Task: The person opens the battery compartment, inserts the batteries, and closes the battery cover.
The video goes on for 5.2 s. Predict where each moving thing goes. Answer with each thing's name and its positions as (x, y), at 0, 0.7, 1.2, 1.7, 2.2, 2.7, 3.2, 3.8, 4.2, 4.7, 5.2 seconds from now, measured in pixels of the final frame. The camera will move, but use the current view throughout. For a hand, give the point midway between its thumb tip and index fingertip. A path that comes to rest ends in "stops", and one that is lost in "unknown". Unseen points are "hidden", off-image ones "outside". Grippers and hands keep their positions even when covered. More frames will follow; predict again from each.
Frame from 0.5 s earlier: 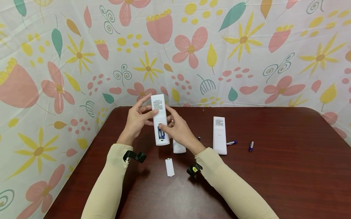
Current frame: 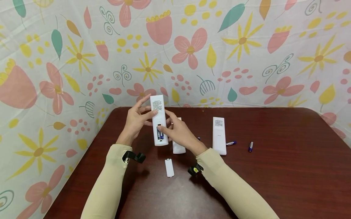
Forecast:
white battery cover: (169, 168) (169, 168) (169, 168) (169, 168) (169, 168) (169, 168) (167, 168) (165, 167) (162, 159) (161, 151) (159, 140)
right hand: (166, 118) (172, 126) (173, 142) (174, 160) (175, 168) (174, 167) (170, 165) (168, 162) (165, 156) (165, 146) (165, 136)

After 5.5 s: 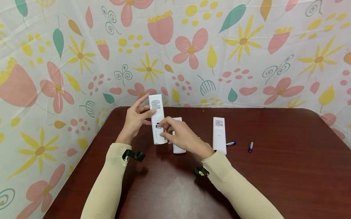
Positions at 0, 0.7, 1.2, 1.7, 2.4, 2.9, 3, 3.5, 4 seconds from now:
right hand: (165, 132) (166, 127) (166, 127) (169, 116) (166, 113) (166, 113) (167, 113) (166, 116) (164, 122)

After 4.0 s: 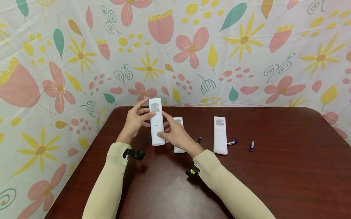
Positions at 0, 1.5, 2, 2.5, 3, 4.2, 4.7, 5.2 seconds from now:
white remote control: (157, 122) (156, 132) (156, 133) (155, 134) (155, 135) (155, 136) (158, 139) (158, 139)
white battery cover: (157, 134) (155, 142) stops
left hand: (157, 105) (158, 117) (158, 119) (158, 121) (158, 122) (159, 124) (159, 119) (165, 115)
right hand: (165, 122) (164, 133) (163, 136) (162, 137) (162, 138) (161, 140) (162, 138) (165, 134)

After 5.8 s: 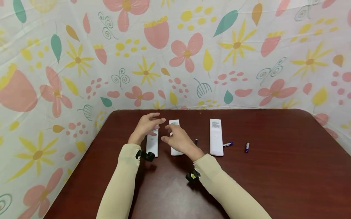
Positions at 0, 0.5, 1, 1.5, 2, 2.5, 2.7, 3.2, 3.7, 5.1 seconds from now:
white remote control: (175, 137) (175, 137) (175, 137) (176, 137) (176, 137) (174, 134) (173, 132) stops
white battery cover: hidden hidden (176, 146) (176, 146) (175, 146) (176, 143) (175, 142) (175, 140) stops
left hand: (169, 116) (174, 116) (177, 119) (177, 121) (179, 123) (177, 123) (177, 121) (177, 118) stops
right hand: (169, 132) (177, 130) (182, 131) (182, 134) (180, 136) (179, 134) (179, 133) (181, 134) (181, 137) (179, 134)

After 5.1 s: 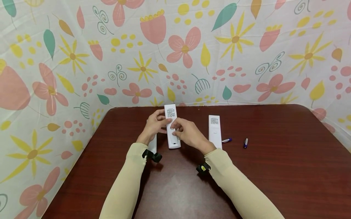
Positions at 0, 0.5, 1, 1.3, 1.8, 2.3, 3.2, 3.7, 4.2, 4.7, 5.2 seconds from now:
white battery cover: (173, 136) (178, 129) (186, 125) (189, 124) (193, 125) stops
right hand: (178, 131) (183, 124) (191, 119) (195, 119) (199, 121) (200, 123) (200, 124) (195, 129) (190, 134) (189, 136) (189, 139)

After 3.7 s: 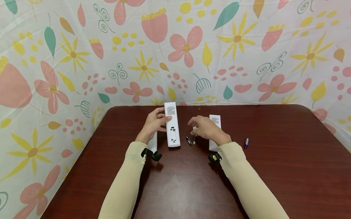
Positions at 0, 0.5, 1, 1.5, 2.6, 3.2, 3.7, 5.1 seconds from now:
blue and silver battery: (189, 141) (189, 141) (189, 141) hidden hidden hidden (182, 130) (173, 133)
right hand: (196, 129) (191, 134) (190, 136) (189, 138) (189, 142) (188, 141) (186, 126) (177, 129)

